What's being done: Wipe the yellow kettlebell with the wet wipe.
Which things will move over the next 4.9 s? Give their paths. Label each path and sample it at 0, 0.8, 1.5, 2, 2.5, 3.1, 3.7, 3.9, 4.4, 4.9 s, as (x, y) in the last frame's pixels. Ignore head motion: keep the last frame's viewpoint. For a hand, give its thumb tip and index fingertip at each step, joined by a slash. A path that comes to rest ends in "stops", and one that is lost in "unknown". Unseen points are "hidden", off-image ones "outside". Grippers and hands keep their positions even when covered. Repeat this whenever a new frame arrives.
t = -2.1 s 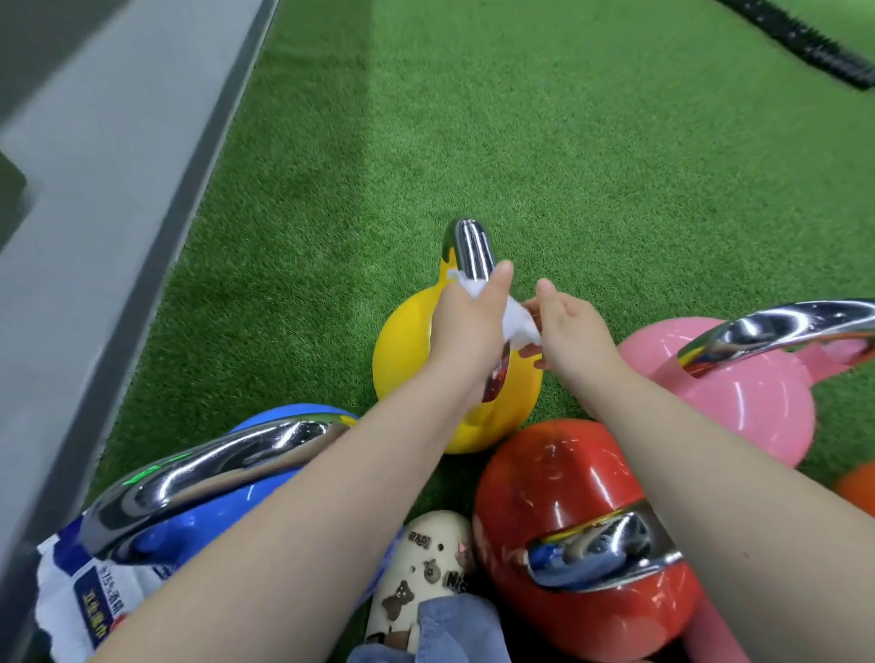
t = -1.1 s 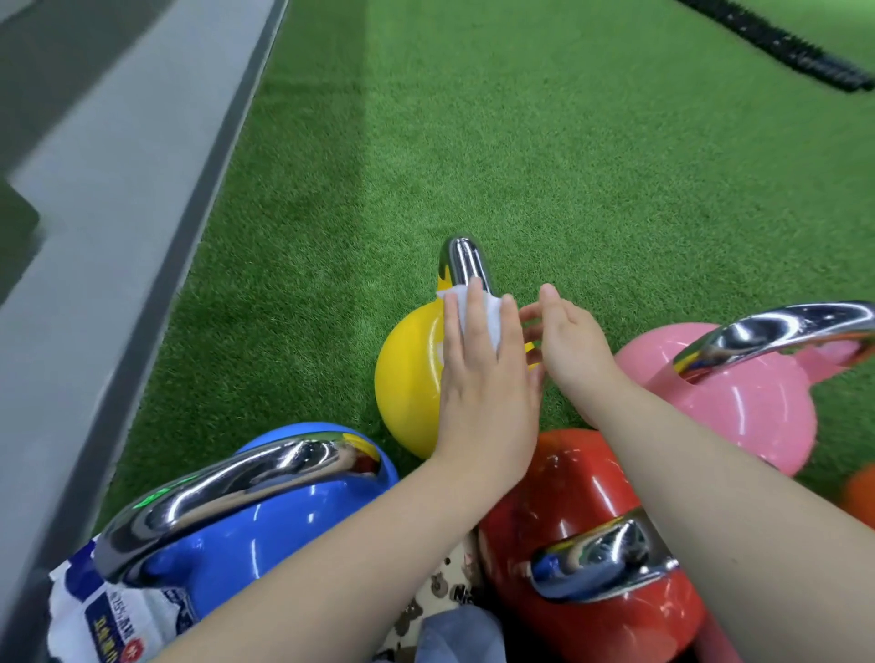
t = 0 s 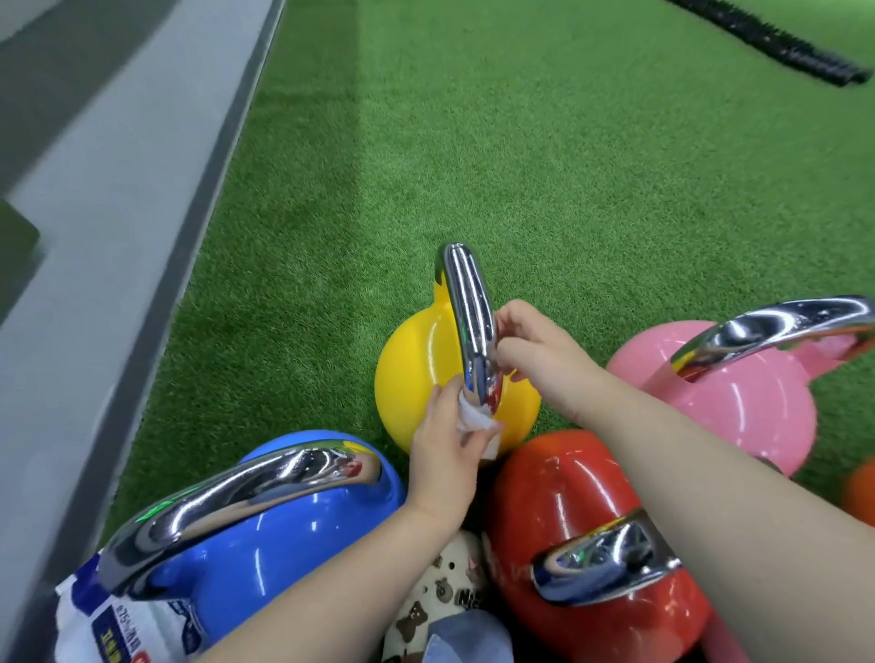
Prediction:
white wet wipe: (479, 418) (472, 287) (485, 280) (473, 248) (452, 278) (428, 291) (390, 334) (373, 336) (365, 391) (375, 390)
yellow kettlebell: (457, 369) (457, 369) (457, 369) (472, 372) (470, 380) (447, 378) stops
left hand: (501, 421)/(475, 384) (497, 204)/(441, 267) (480, 275)/(474, 278) (467, 253)/(464, 264) (430, 299)/(428, 284) (402, 311)/(394, 284) (357, 388)/(367, 302) (361, 391)/(341, 317) (361, 451)/(374, 444) (390, 456)/(401, 444)
right hand: (489, 350)/(483, 340) (445, 360)/(484, 318) (441, 372)/(492, 310) (470, 351)/(501, 322) (510, 316)/(553, 280) (398, 393)/(376, 364) (382, 404)/(389, 322) (380, 417)/(384, 324) (394, 422)/(388, 343) (399, 444)/(397, 364)

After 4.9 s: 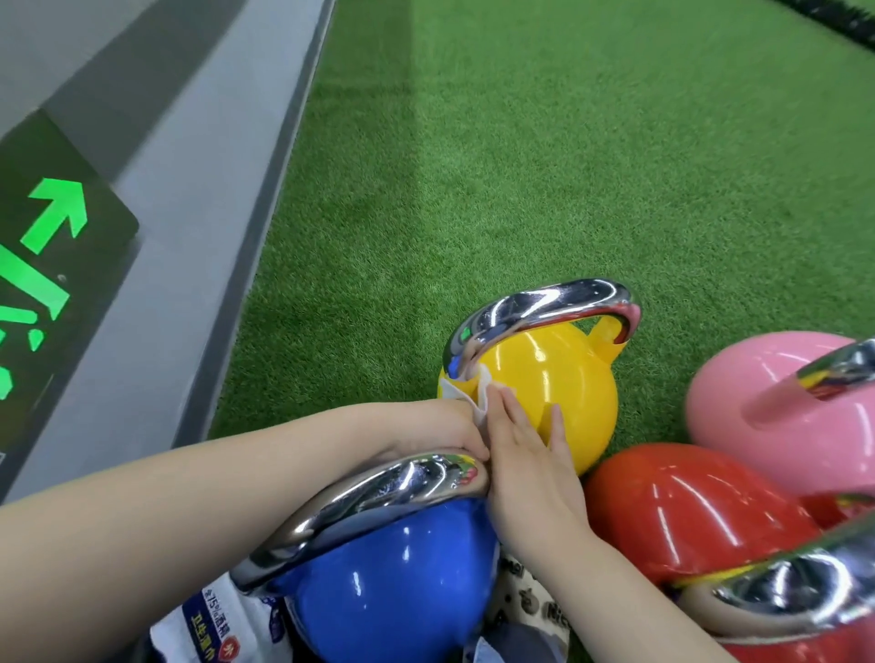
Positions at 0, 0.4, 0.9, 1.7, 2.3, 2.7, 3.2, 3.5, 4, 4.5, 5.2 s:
white wet wipe: (469, 392) (460, 380) (461, 379) (458, 386) (468, 369) (548, 296) (569, 282) (573, 288) (579, 299) (587, 313) (509, 330)
left hand: (499, 463)/(487, 448) (437, 405)/(483, 373) (463, 405)/(484, 372) (454, 375)/(450, 370) (455, 323)/(488, 340) (562, 306)/(531, 287) (650, 306)/(624, 278) (620, 317)/(578, 286) (651, 332)/(612, 290) (613, 255)/(614, 283) (465, 293)/(510, 266)
right hand: (496, 449)/(494, 366) (510, 400)/(482, 340) (505, 400)/(481, 351) (505, 428)/(489, 343) (504, 410)/(497, 347) (545, 377)/(537, 320) (678, 368)/(651, 331) (687, 364)/(670, 331) (698, 361)/(677, 339) (669, 330)/(655, 294) (482, 264)/(491, 290)

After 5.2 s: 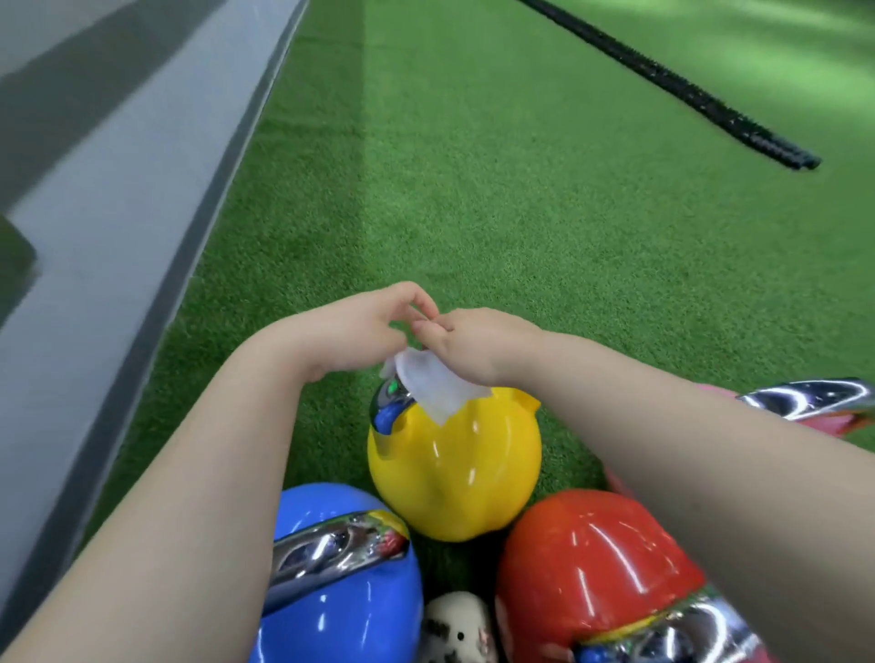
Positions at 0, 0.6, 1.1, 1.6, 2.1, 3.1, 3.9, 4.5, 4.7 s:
white wet wipe: (437, 384) (446, 395) (541, 364) (548, 368) (553, 386) (542, 371) (467, 361) (401, 450) (397, 461)
left hand: (395, 347)/(439, 323) (398, 304)/(430, 298) (457, 304)/(472, 314) (450, 315)/(468, 328) (464, 320)/(481, 332) (465, 315)/(479, 321) (432, 301)/(448, 306) (415, 311)/(432, 324) (392, 377)/(396, 387)
right hand: (412, 321)/(423, 343) (403, 355)/(419, 363) (514, 325)/(511, 374) (526, 329)/(528, 367) (539, 361)/(516, 372) (560, 351)/(533, 346) (484, 340)/(469, 351) (393, 434)/(406, 422) (385, 441)/(404, 398)

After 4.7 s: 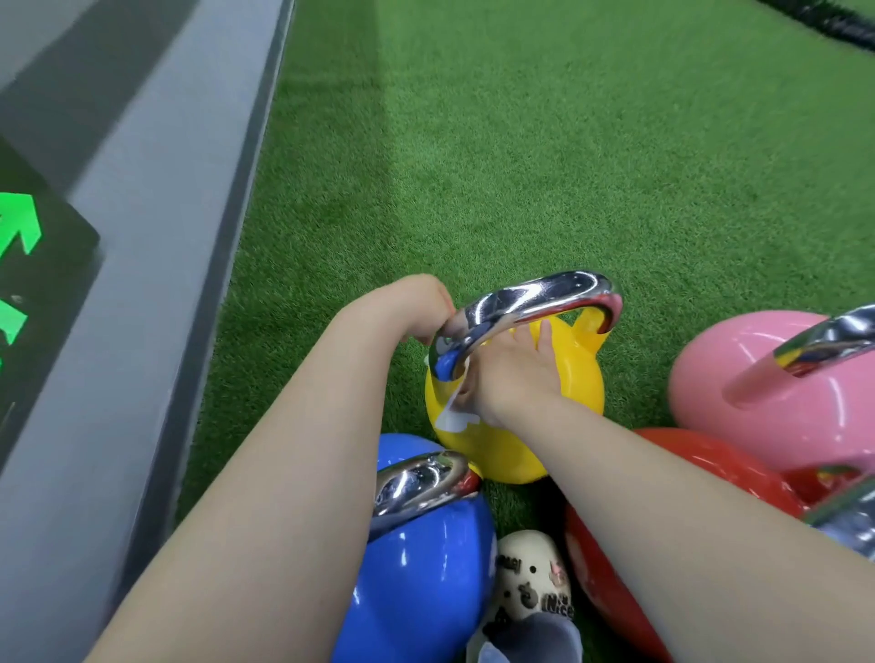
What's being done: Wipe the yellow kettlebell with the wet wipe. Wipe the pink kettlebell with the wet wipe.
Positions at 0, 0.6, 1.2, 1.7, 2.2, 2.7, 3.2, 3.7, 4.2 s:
white wet wipe: (455, 409) (443, 349) (538, 300) (496, 326) (439, 371) (578, 298) outside outside outside
left hand: (445, 325)/(449, 336) (448, 240)/(466, 251) (531, 279)/(553, 271) (494, 333)/(490, 328) (429, 397)/(438, 371) (593, 299)/(574, 284) outside outside (861, 276)/outside
right hand: (443, 390)/(456, 347) (435, 311)/(450, 338) (577, 271)/(519, 327) (571, 316)/(529, 352) (584, 323)/(547, 354) (683, 313)/(660, 329) outside outside outside

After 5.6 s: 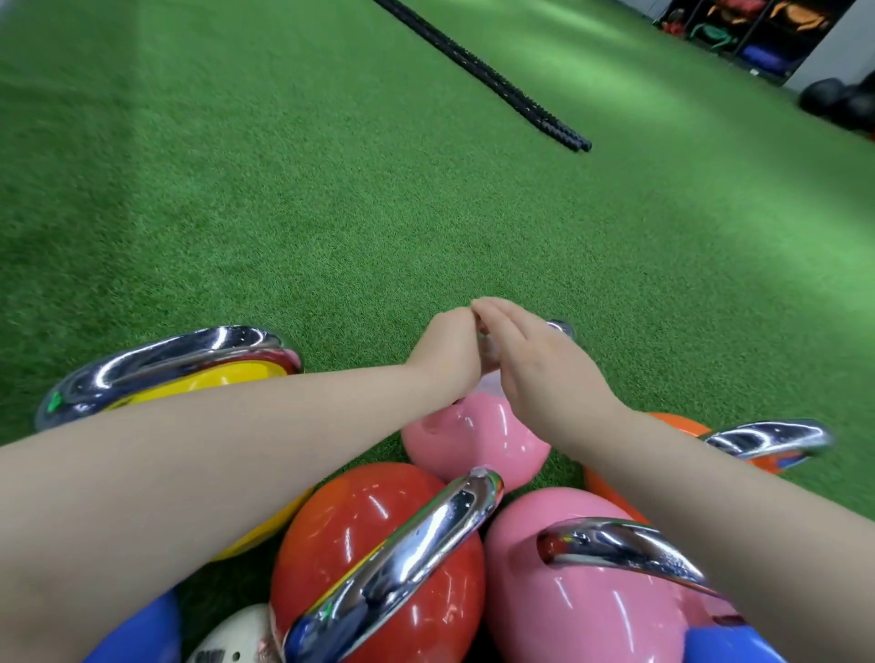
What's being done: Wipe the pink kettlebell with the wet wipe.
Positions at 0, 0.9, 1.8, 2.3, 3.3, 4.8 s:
white wet wipe: (489, 379) hidden (478, 375) (450, 400) (448, 410) (460, 378)
left hand: (491, 346)/(495, 344) (411, 457)/(415, 412) (497, 364)/(490, 349) (455, 410)/(452, 395) (463, 415)/(452, 394) (468, 414)/(471, 391)
right hand: (517, 356)/(478, 300) (421, 392)/(419, 382) (507, 396)/(504, 339) (473, 396)/(464, 390) (480, 440)/(455, 401) (498, 431)/(488, 395)

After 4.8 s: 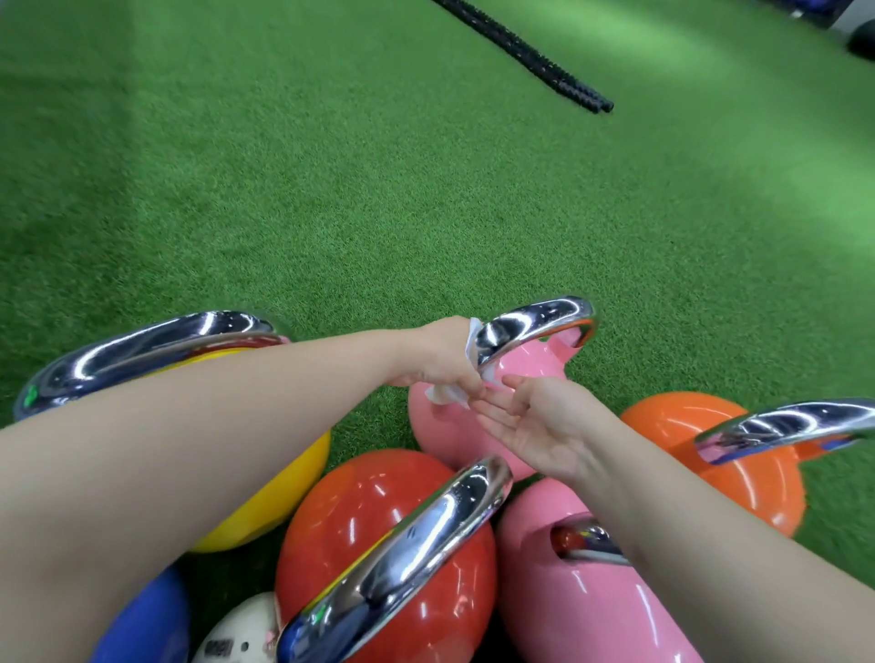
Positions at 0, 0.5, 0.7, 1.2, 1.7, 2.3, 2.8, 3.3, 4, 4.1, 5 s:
white wet wipe: (465, 361) (514, 323) (536, 303) (515, 293) (514, 288) (531, 319) (538, 323) (466, 284) (562, 340) (561, 338) (495, 294)
small pink kettlebell: (492, 396) (512, 394) (511, 392) (490, 386) stops
left hand: (475, 398)/(478, 374) (518, 324)/(507, 320) (511, 311)/(514, 306) (512, 297)/(508, 302) (561, 375)/(589, 315) (496, 287)/(521, 276) (507, 272)/(502, 282) (440, 393)/(474, 357) (442, 396)/(484, 365) (441, 396)/(482, 366) (436, 401)/(485, 370)
right hand: (507, 416)/(497, 377) (600, 346)/(606, 329) (602, 334)/(588, 279) (601, 363)/(570, 337) (627, 359)/(603, 332) (569, 322)/(558, 308) (620, 278)/(600, 267) (470, 287)/(488, 289) (533, 348)/(544, 348) (533, 348)/(549, 342) (491, 317)/(500, 309)

